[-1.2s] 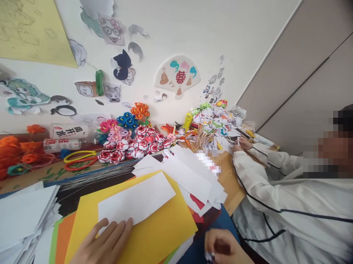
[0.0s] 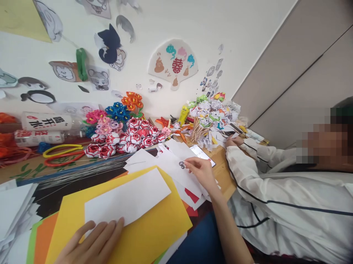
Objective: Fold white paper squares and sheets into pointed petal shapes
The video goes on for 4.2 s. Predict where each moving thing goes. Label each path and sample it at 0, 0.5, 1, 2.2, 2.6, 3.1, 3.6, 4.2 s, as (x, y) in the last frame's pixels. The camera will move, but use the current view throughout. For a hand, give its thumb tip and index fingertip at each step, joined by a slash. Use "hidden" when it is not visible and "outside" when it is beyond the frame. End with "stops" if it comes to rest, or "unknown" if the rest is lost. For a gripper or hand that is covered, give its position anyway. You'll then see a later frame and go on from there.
folded white paper sheet: (126, 201) (125, 202) (123, 202) (121, 200) (120, 201) (120, 201) (117, 204) (112, 203)
pair of shiny metal balls: (182, 165) (178, 170) hidden (175, 178) stops
right hand: (186, 163)/(185, 163) (181, 167)/(179, 168) (157, 198)/(151, 187) (126, 219)/(134, 216) (127, 221)/(135, 213) (129, 218)/(137, 213) (136, 209)/(142, 208) (149, 187)/(151, 190)

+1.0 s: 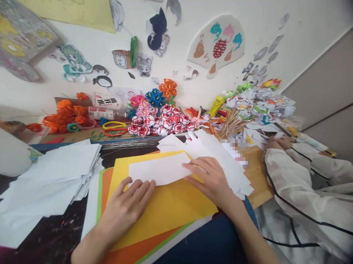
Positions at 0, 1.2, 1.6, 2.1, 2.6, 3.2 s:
folded white paper sheet: (160, 170) (157, 168) (157, 169) (156, 169) (155, 171) (151, 169)
left hand: (145, 191)/(155, 183) (151, 188)/(158, 182) (149, 189)/(159, 185) (148, 192)/(163, 187) (146, 190)/(161, 187) (145, 186)/(158, 179)
right hand: (189, 174)/(184, 164) (160, 185)/(166, 185) (161, 186)/(167, 183) (162, 185)/(168, 183) (168, 180)/(172, 181) (179, 165)/(181, 168)

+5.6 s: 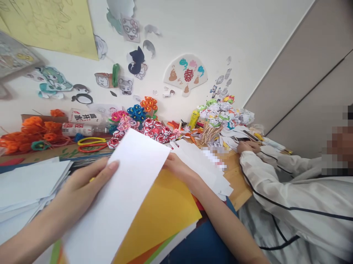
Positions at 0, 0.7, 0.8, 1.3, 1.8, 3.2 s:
folded white paper sheet: (119, 198) (133, 232) (133, 232) (146, 190) (140, 194) (143, 182)
right hand: (157, 159)/(152, 158) (148, 174)/(150, 174) (147, 173)/(150, 174) (166, 151)/(167, 153) stops

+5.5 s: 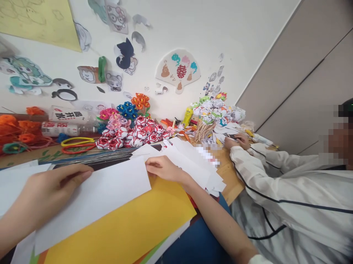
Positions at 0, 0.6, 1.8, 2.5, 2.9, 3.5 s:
folded white paper sheet: (97, 199) (110, 200) stops
left hand: (91, 176)/(90, 173) (98, 179)/(100, 180) stops
right hand: (146, 168)/(148, 171) (177, 140)/(173, 142) (181, 172)/(179, 173) (182, 172)/(180, 173) (183, 171)/(180, 173) (181, 166)/(178, 167)

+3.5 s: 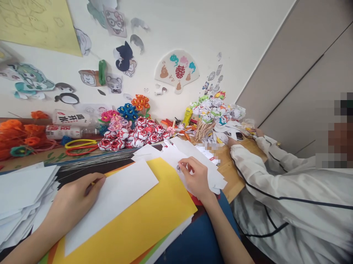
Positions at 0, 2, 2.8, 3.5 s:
folded white paper sheet: (113, 202) (115, 210) stops
left hand: (103, 181)/(104, 180) (109, 186)/(111, 186) stops
right hand: (181, 164)/(178, 166) (124, 178)/(122, 176) (181, 171)/(180, 171) (171, 169)/(168, 168)

